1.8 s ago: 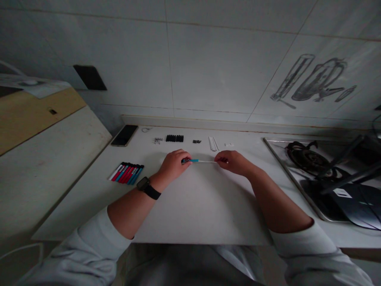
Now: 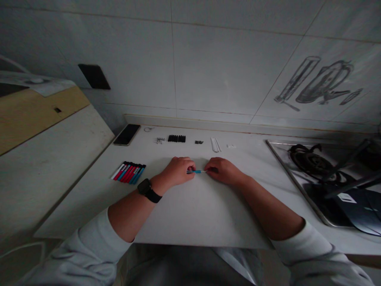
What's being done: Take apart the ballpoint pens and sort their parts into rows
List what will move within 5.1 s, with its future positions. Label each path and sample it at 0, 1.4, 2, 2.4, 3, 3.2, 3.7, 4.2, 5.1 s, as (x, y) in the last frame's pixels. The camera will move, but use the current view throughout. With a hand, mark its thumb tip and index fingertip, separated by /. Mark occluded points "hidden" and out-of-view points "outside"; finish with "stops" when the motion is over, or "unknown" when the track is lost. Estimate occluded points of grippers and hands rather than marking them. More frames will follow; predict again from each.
small silver pen tip: hidden hidden (173, 143) (186, 150) hidden hidden hidden (192, 156) (195, 159)
left hand: (192, 173)/(194, 172) (177, 158)/(176, 161) (175, 153)/(173, 151) (186, 153)/(186, 151) (181, 156)/(184, 155) (181, 155)/(183, 155) (184, 156)/(186, 155) (193, 160)/(192, 158) (195, 161)/(196, 159)
right hand: (209, 172)/(205, 172) (164, 142)/(164, 141) (174, 144)/(172, 144) (187, 150)/(189, 151) (190, 140)/(186, 138) (192, 140)/(187, 139) (189, 138)/(186, 137) (203, 157)/(201, 155) (203, 162)/(202, 160)

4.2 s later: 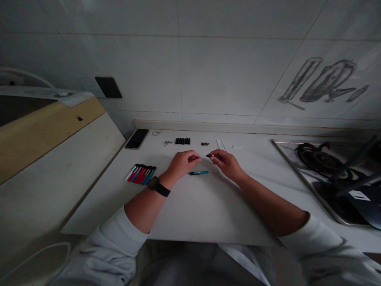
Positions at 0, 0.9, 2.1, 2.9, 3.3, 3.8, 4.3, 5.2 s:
black pen grip: (209, 156) (207, 160) (206, 160) (207, 160) (207, 160) (204, 157) (196, 151) (198, 155)
right hand: (210, 158)/(208, 156) (211, 162)/(210, 161) (210, 164)/(209, 161) (210, 163)/(209, 165) (211, 160)/(215, 170) (216, 153)/(214, 154) (211, 147)/(208, 143) (216, 154)/(213, 154)

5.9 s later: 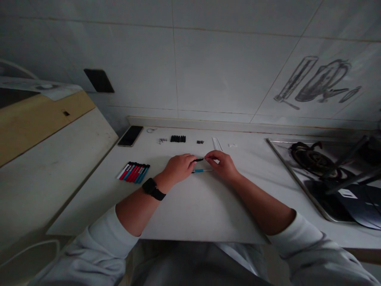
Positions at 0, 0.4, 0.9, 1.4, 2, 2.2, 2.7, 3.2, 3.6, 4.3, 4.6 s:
blue pen barrel with black clip: (196, 171) (196, 171) (196, 171) (198, 171) (199, 176) (200, 176) (214, 173) hidden hidden (211, 162) (211, 162)
thin white ink refill: (207, 170) (207, 170) (207, 170) hidden hidden hidden (206, 164) (205, 164) (204, 163) (204, 162) hidden
right hand: (207, 159)/(205, 158) (207, 159)/(205, 159) (205, 160)/(204, 157) (201, 172)/(199, 171) (202, 169)/(203, 164) (200, 170)/(202, 168) (210, 170)/(211, 166) (213, 166)/(212, 166) (212, 165)/(211, 165) (209, 164)/(207, 163) (207, 164)/(206, 163)

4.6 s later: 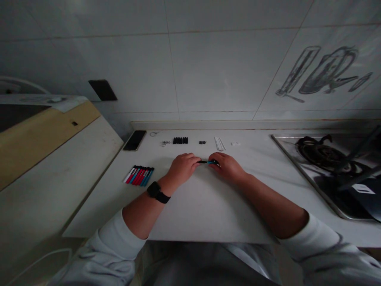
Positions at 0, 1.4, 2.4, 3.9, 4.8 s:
blue pen barrel with black clip: (214, 162) (215, 162) (215, 161) (215, 161) (216, 152)
right hand: (210, 164)/(209, 163) (210, 162)/(208, 161) (210, 162)/(208, 161) (210, 162)/(209, 161) (218, 150)/(216, 150)

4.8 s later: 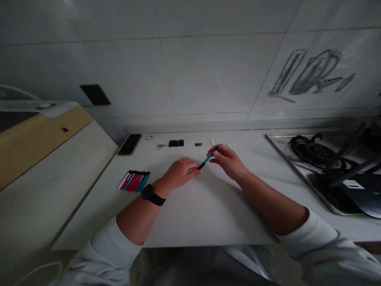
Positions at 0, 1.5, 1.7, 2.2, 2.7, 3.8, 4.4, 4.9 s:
blue pen barrel with black clip: (211, 154) (257, 133) (262, 142) (252, 151) (251, 151) (257, 148) hidden hidden
black pen grip: (202, 164) (250, 144) (262, 154) (257, 160) (255, 160) (264, 159) hidden hidden
small silver pen tip: (199, 168) (247, 149) (263, 160) (260, 165) (258, 164) (267, 163) hidden hidden
right hand: (213, 152)/(212, 151) (257, 127)/(262, 122) (259, 138)/(261, 135) (249, 147)/(249, 146) (248, 147)/(247, 146) (257, 150)/(256, 147) unknown

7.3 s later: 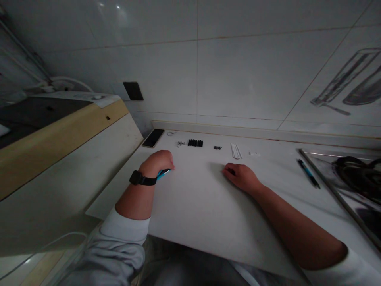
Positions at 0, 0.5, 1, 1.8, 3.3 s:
blue pen barrel with black clip: (163, 174) (202, 172) (216, 165) stops
left hand: (173, 169)/(171, 167) (207, 168)/(207, 164) (211, 167)/(212, 161) (213, 174)/(216, 174) (212, 172)/(213, 172)
right hand: (224, 171)/(226, 174) (216, 180)/(214, 175) (220, 170)/(219, 170) (218, 170)/(218, 169) (268, 161)/(267, 161)

